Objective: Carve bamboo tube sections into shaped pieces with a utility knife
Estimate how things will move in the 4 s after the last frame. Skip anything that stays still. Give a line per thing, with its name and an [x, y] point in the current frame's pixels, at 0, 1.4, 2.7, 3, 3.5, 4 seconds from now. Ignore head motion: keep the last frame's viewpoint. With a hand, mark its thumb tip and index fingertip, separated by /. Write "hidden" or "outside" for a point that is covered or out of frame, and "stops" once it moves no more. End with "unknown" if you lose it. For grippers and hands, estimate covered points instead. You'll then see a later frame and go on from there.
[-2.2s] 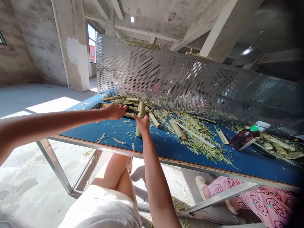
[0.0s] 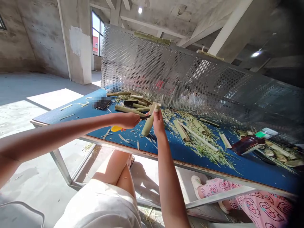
notched green bamboo tube: [150, 120] [152, 113] stops
yellow and black utility knife: [129, 123] [132, 115] [145, 111] [146, 110] [145, 111] [140, 113]
left hand: [138, 121]/[133, 124] [131, 114]/[129, 115] [140, 115]/[150, 108] stops
right hand: [155, 110]/[150, 112] [158, 102]/[154, 105] [159, 106]/[154, 109] stops

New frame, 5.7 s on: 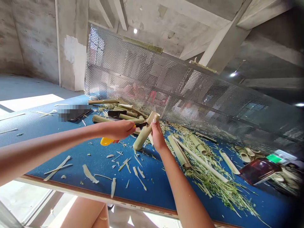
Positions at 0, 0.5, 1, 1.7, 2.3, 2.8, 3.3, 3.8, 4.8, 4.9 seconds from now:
yellow and black utility knife: [123, 132] [125, 132] [131, 134] [124, 128] [121, 127] stops
left hand: [135, 130]/[132, 135] [137, 130]/[130, 138] [139, 132]/[133, 138] [128, 133]/[133, 123] [127, 132]/[127, 127] [129, 132]/[124, 128] stops
right hand: [154, 120]/[147, 116] [157, 118]/[151, 119] [159, 118]/[152, 119] [150, 123]/[139, 124] [136, 129]/[143, 126] [135, 129]/[142, 124] [135, 130]/[141, 124] [133, 132]/[144, 126] stops

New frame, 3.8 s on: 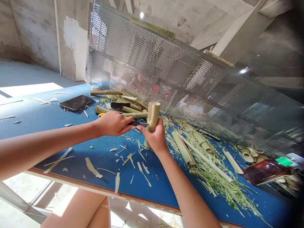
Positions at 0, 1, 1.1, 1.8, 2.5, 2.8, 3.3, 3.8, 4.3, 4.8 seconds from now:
notched green bamboo tube: [152, 125] [155, 125] [154, 125] [151, 128] [150, 128] [150, 127] [150, 129] [149, 131] stops
yellow and black utility knife: [124, 120] [125, 120] [125, 120] [122, 122] [126, 123] [126, 125] [125, 127] [121, 127] [123, 123] [115, 105]
left hand: [134, 127]/[126, 123] [135, 126]/[128, 120] [135, 126]/[128, 122] [135, 127]/[126, 124] [133, 125]/[126, 125] [133, 127]/[127, 128] [132, 130]/[127, 132] [132, 130]/[126, 128] [135, 126]/[127, 123] [119, 109]/[113, 106]
right hand: [138, 126]/[151, 120] [140, 125]/[153, 120] [140, 125]/[153, 120] [139, 125]/[148, 123] [138, 128]/[148, 122] [138, 128]/[149, 121] [135, 129]/[146, 124] [135, 129]/[145, 127] [137, 125]/[145, 128] [137, 132]/[145, 125]

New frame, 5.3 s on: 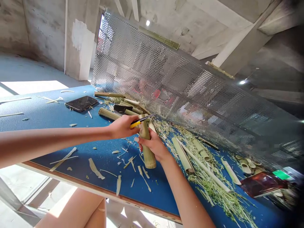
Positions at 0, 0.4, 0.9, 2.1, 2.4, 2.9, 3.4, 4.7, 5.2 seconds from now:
notched green bamboo tube: [147, 144] [145, 143] [150, 133] [154, 131] [153, 131] [152, 133] stops
yellow and black utility knife: [135, 124] [135, 121] [123, 111] [130, 132] [130, 132] [129, 131] [127, 130] [131, 132] [128, 135]
left hand: [139, 128]/[138, 126] [136, 123]/[133, 126] [132, 109]/[129, 115] [138, 134]/[128, 138] [136, 135]/[128, 138] [134, 135]/[127, 135] [134, 135]/[127, 133] [134, 135]/[125, 136] [133, 138]/[124, 140]
right hand: [135, 140]/[141, 131] [133, 140]/[138, 131] [142, 132]/[146, 124] [141, 132]/[152, 127] [139, 132]/[151, 129] [138, 133]/[148, 130] [139, 133]/[148, 130] [141, 133]/[150, 125] [136, 136]/[147, 130]

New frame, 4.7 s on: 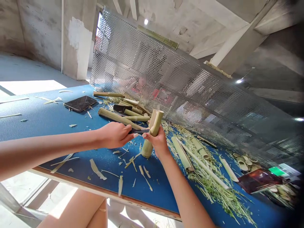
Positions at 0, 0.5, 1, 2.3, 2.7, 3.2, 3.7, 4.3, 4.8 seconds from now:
notched green bamboo tube: [152, 134] [151, 133] [151, 135] [156, 132] [152, 123] [111, 98] [116, 107] [117, 112] [122, 114]
yellow and black utility knife: [132, 132] [129, 135] [123, 129] [124, 121] [131, 129] [112, 134] [123, 123] [132, 124] [133, 127]
left hand: [135, 135]/[126, 136] [134, 138]/[124, 140] [135, 135]/[125, 132] [122, 126]/[125, 120] [138, 140]/[140, 129] [115, 108]/[112, 103] [117, 114]/[115, 112] [118, 122]/[120, 116] [118, 122]/[120, 117]
right hand: [142, 133]/[150, 125] [137, 136]/[148, 130] [138, 134]/[147, 129] [150, 129]/[151, 126] [146, 120]/[147, 118] [114, 130]/[131, 124] [118, 121]/[124, 116] [131, 126]/[131, 121] [131, 124]/[134, 129]

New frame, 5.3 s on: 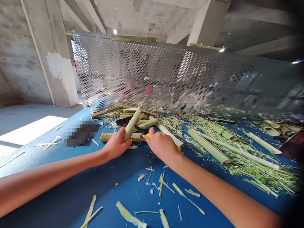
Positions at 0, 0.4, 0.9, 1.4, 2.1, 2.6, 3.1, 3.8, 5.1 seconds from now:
notched green bamboo tube: [130, 129] [128, 131] [125, 138] [114, 147] [116, 148] [116, 148] [116, 151] [118, 151] [118, 154]
yellow and black utility knife: [153, 137] [154, 137] [166, 126] [143, 149] [157, 174] [143, 158] [140, 157] [142, 153] [143, 155]
left hand: [130, 141]/[129, 134] [128, 142]/[127, 138] [134, 149]/[130, 139] [122, 148]/[118, 146] [123, 148]/[122, 148] [124, 149]/[121, 152] [127, 154]/[119, 156] [127, 151]/[118, 156] [126, 160]/[123, 159]
right hand: [144, 136]/[151, 136] [143, 135]/[149, 135] [157, 122]/[162, 126] [132, 146]/[143, 157] [135, 146]/[141, 167] [135, 152]/[142, 165] [137, 153]/[143, 165] [136, 151]/[144, 156] [139, 155]/[147, 161]

